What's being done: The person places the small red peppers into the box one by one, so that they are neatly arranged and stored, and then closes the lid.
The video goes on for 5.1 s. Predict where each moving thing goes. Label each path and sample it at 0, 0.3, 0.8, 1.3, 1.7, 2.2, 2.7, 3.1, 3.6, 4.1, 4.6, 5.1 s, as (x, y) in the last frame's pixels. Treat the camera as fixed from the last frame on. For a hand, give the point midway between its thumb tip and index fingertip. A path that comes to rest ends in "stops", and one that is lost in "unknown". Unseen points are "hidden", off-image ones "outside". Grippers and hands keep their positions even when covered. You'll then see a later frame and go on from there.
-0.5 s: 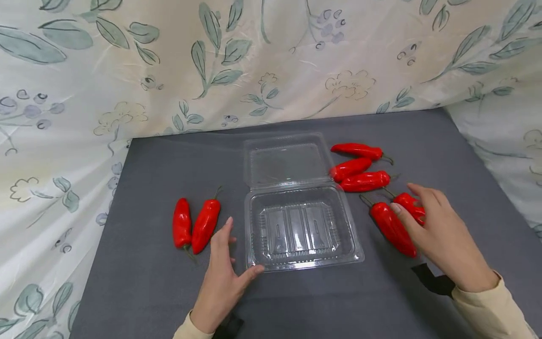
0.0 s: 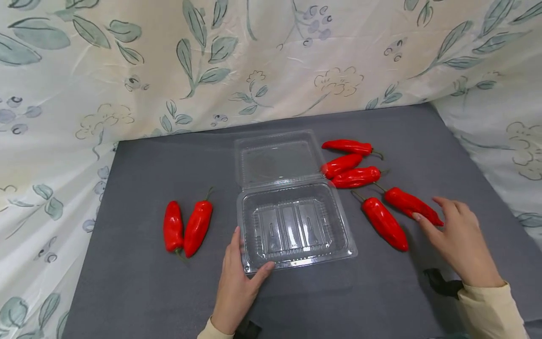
red pepper: (412, 206) (410, 206) (405, 201) (405, 200) (405, 198) (413, 183) (383, 143) (317, 142) (284, 168) (279, 183) (279, 197) (281, 203)
right hand: (428, 210) (412, 206) (411, 204) (410, 203) (410, 202) (418, 183) (385, 144) (322, 143) (285, 170) (278, 186) (277, 200) (277, 206)

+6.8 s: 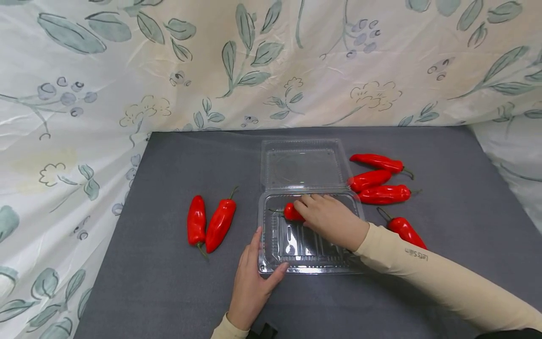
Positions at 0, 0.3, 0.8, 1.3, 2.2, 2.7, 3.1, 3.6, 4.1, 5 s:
right hand: (302, 218) (303, 215) (309, 210) (330, 189) (373, 162) (383, 161) (386, 162) (387, 162) (386, 163) (391, 164)

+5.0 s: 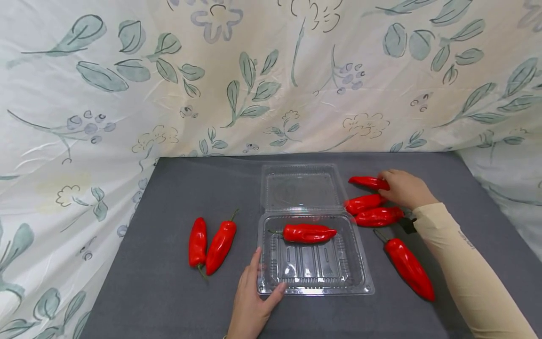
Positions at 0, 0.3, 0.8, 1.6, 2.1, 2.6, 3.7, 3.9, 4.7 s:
red pepper: (374, 184) (376, 181) (371, 172) (344, 173) (324, 196) (311, 221) (302, 252) stops
right hand: (384, 187) (386, 185) (380, 177) (355, 177) (335, 200) (320, 225) (310, 258) stops

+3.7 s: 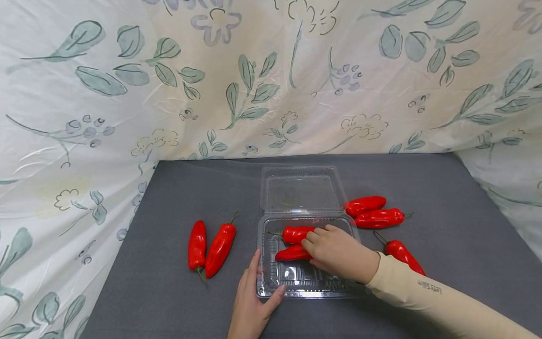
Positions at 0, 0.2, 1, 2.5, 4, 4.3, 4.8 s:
right hand: (310, 259) (311, 260) (309, 261) (348, 228) (407, 263) stops

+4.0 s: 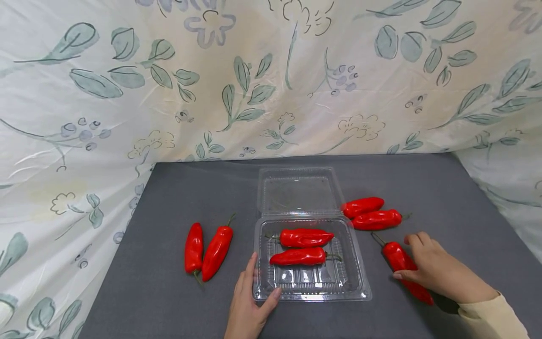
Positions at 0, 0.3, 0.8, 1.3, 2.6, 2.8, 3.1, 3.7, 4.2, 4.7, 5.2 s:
red pepper: (406, 269) (404, 268) (403, 267) (405, 255) (351, 216) (336, 219) (318, 232) (306, 251) (307, 265) (309, 276) (309, 280)
right hand: (404, 264) (404, 266) (404, 264) (406, 254) (351, 218) (336, 222) (315, 234) (302, 254) (305, 269) (304, 280) (303, 283)

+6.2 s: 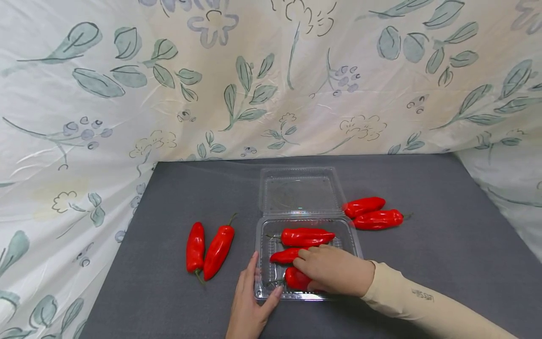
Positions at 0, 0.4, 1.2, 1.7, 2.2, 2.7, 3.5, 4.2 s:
right hand: (306, 283) (312, 270) (351, 227) (374, 222) stops

